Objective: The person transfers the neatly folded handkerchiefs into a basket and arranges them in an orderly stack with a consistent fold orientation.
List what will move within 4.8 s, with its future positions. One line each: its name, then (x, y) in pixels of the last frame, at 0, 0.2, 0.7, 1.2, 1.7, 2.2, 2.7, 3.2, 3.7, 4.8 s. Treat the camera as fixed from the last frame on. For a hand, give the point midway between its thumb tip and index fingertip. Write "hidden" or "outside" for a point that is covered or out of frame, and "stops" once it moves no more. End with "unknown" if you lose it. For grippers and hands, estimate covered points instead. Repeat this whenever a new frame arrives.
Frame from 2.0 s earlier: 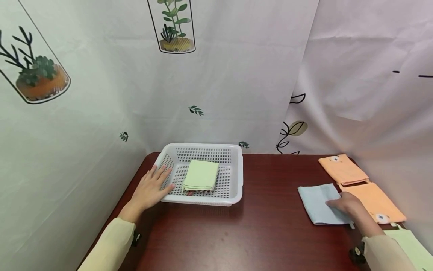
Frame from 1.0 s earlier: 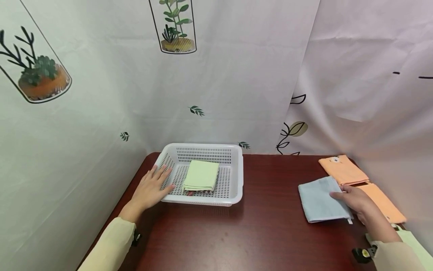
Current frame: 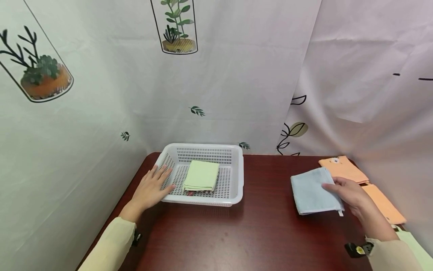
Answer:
light blue folded handkerchief: (315, 191) (314, 190) (310, 187) (305, 184) (301, 182) (296, 179) (290, 175) (285, 172) (281, 170) (268, 166)
right hand: (325, 184) (324, 183) (320, 179) (313, 177) (309, 174) (303, 171) (297, 167) (291, 163) (287, 162) (275, 157)

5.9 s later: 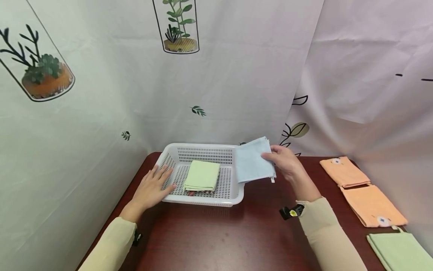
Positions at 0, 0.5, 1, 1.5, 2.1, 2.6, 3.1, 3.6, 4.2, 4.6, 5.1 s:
light blue folded handkerchief: (254, 160) (245, 159) (235, 159) (225, 160) (215, 161) (209, 162) (204, 163) (199, 164) (196, 166) (199, 169) (201, 172)
right hand: (260, 153) (250, 152) (241, 151) (231, 152) (220, 154) (214, 156) (209, 157) (203, 159) (200, 161) (205, 165) (215, 162)

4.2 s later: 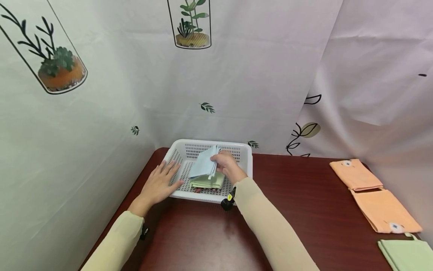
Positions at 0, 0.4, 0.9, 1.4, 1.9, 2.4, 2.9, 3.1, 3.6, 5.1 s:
right hand: (208, 158) (213, 163) (223, 159) (231, 154) (242, 150) (251, 151) (260, 153) (265, 154) (276, 158) (332, 181)

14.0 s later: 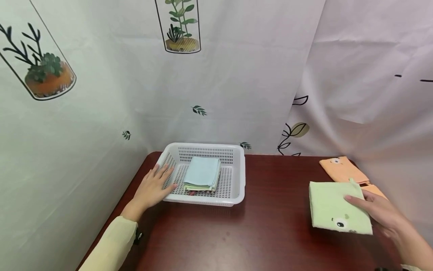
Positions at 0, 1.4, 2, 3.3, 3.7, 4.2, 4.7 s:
light green handkerchief with cartoon face: (339, 207) (314, 189) (306, 182) (286, 173) (277, 170) (264, 166) (253, 165)
right hand: (346, 197) (318, 179) (311, 171) (291, 164) (281, 161) (268, 157) (256, 157)

